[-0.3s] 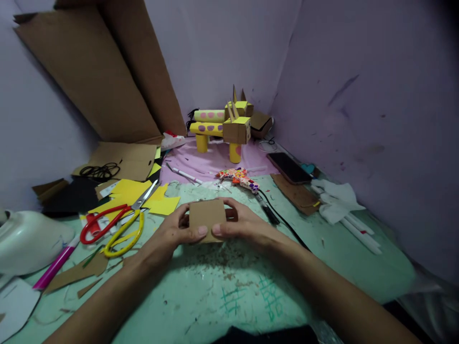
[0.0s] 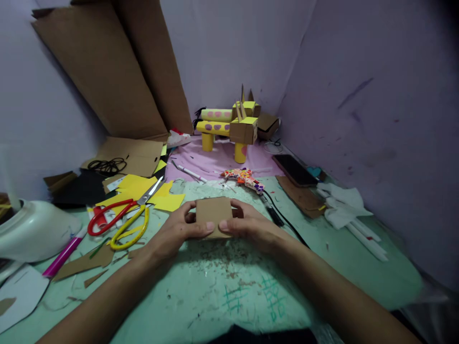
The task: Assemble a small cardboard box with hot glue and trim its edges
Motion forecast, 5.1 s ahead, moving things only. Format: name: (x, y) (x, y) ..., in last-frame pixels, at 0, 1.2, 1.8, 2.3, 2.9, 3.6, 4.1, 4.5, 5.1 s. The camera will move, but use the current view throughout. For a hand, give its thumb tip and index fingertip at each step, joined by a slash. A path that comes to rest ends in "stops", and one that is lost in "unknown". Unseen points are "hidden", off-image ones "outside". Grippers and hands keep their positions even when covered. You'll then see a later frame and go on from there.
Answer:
small cardboard box: (214, 217) (211, 214) (213, 223) (215, 226) (216, 224) (209, 223) (212, 222) (216, 211) (208, 218)
left hand: (216, 224)/(209, 204) (217, 239)/(204, 190) (216, 250)/(210, 197) (219, 254)/(213, 204) (221, 254)/(219, 206) (209, 237)/(212, 200) (227, 246)/(224, 209) (218, 228)/(202, 186) (193, 198)/(205, 193)
right hand: (220, 228)/(215, 203) (218, 244)/(218, 192) (223, 250)/(220, 201) (225, 255)/(223, 208) (217, 253)/(220, 206) (217, 262)/(215, 199) (221, 248)/(219, 197) (223, 226)/(222, 183) (215, 236)/(217, 188)

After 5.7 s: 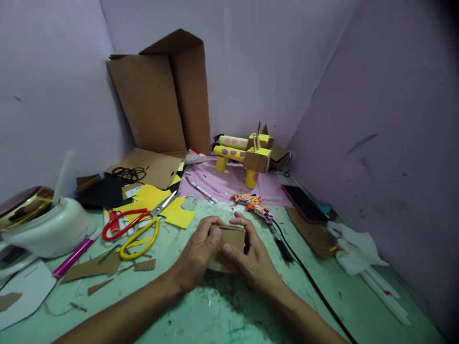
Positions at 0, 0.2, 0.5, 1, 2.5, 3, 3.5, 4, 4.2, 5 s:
small cardboard box: (228, 247) (228, 249) (227, 245) (227, 248) (277, 228) (300, 227) (251, 223) (232, 236) (228, 234) (238, 239)
left hand: (219, 228)/(224, 227) (219, 227)/(225, 224) (223, 234)/(224, 222) (225, 238)/(227, 226) (197, 222)/(203, 220) (188, 228)/(193, 231) unknown
right hand: (221, 246)/(228, 228) (225, 241)/(228, 229) (224, 244)/(228, 226) (224, 249)/(228, 229) (299, 215)/(280, 207) (287, 220)/(261, 213) (247, 241)/(264, 205) (229, 267)/(240, 208) (231, 261)/(235, 211) (246, 244)/(236, 219)

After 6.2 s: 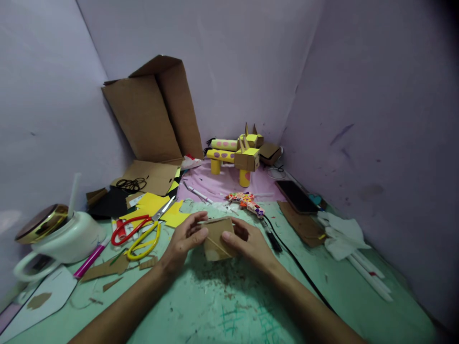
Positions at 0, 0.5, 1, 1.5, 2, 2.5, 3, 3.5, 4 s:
small cardboard box: (219, 239) (214, 238) (217, 230) (209, 230) (213, 234) (209, 238) (210, 233) (209, 236) (211, 228)
left hand: (206, 228)/(207, 216) (207, 233)/(202, 213) (220, 253)/(203, 208) (202, 246)/(197, 206) (209, 242)/(201, 209) (211, 249)/(201, 212) (211, 235)/(197, 210) (212, 234)/(197, 214) (215, 244)/(205, 215)
right hand: (220, 235)/(219, 220) (222, 255)/(221, 217) (225, 244)/(217, 231) (240, 249)/(236, 204) (231, 234)/(221, 215) (224, 246)/(216, 218) (230, 226)/(221, 210) (224, 237)/(220, 232) (219, 244)/(214, 223)

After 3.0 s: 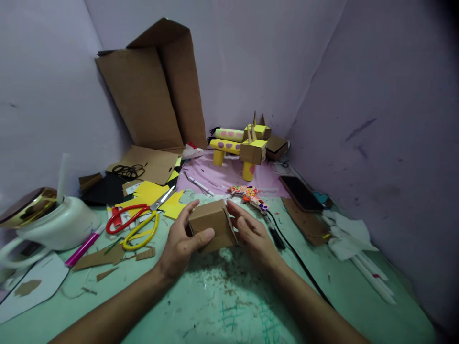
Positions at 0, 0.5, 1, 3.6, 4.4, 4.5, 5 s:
small cardboard box: (212, 226) (211, 230) (213, 221) (220, 216) (219, 223) (219, 224) (213, 218)
long yellow paper strip: hidden hidden hidden (147, 187) (156, 187) stops
left hand: (214, 229)/(199, 202) (215, 228)/(198, 205) (218, 238)/(206, 207) (158, 191)/(156, 178) (211, 219)/(208, 207) (211, 220)/(209, 207) (204, 213)/(207, 212)
right hand: (236, 221)/(224, 203) (228, 232)/(224, 227) (221, 239)/(218, 217) (254, 214)/(253, 203) (223, 228)/(225, 207) (224, 235)/(225, 207) (225, 247)/(228, 199)

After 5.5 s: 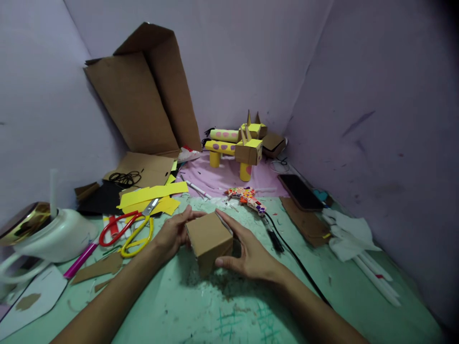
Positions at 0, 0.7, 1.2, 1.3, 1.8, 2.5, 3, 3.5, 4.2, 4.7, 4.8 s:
small cardboard box: (209, 242) (214, 232) (211, 230) (212, 230) (213, 233) (213, 233) (213, 228) (213, 230) (216, 229) (216, 228) (211, 229)
left hand: (196, 207)/(206, 217) (215, 248)/(208, 209) (213, 248)/(200, 205) (214, 251)/(200, 205) (191, 254)/(196, 202) (183, 232)/(188, 213) (194, 241)/(195, 237) (188, 229)/(195, 222) (209, 248)/(206, 209) (210, 247)/(207, 210) (206, 240)/(205, 210)
right hand: (213, 267)/(213, 210) (219, 250)/(224, 212) (221, 242)/(220, 224) (221, 243)/(219, 230) (234, 239)/(225, 223) (237, 238)/(232, 220) (224, 228)/(223, 208) (209, 248)/(232, 205) (217, 247)/(223, 205) (214, 246)/(226, 200) (214, 247)/(226, 198)

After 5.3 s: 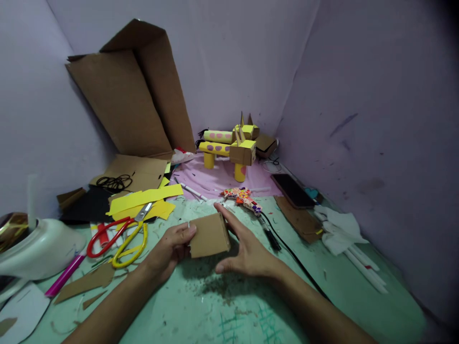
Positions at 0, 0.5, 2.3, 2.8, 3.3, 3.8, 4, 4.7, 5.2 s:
small cardboard box: (209, 236) (214, 236) (255, 200) (254, 203) (240, 210) (231, 223) (232, 226) (194, 245) (194, 245)
red and yellow handled scissors: (133, 226) (133, 226) (114, 215) (108, 213) (177, 227) (186, 238) (185, 240) (170, 225) (161, 224)
long yellow paper strip: (146, 197) (146, 197) (147, 174) (115, 183) (112, 187) stops
left hand: (201, 225)/(207, 227) (207, 238)/(195, 207) (115, 223)/(118, 208) (111, 201)/(129, 203) (181, 230)/(190, 207) (175, 255)/(187, 219) (175, 256)/(191, 219) (161, 236)/(175, 207) (150, 229)/(158, 197)
right hand: (213, 276)/(216, 203) (212, 242)/(214, 212) (269, 203)/(264, 187) (269, 204)/(265, 188) (254, 231)/(239, 194) (243, 248)/(232, 203) (245, 251)/(235, 204) (238, 240)/(226, 222) (186, 191)/(195, 197)

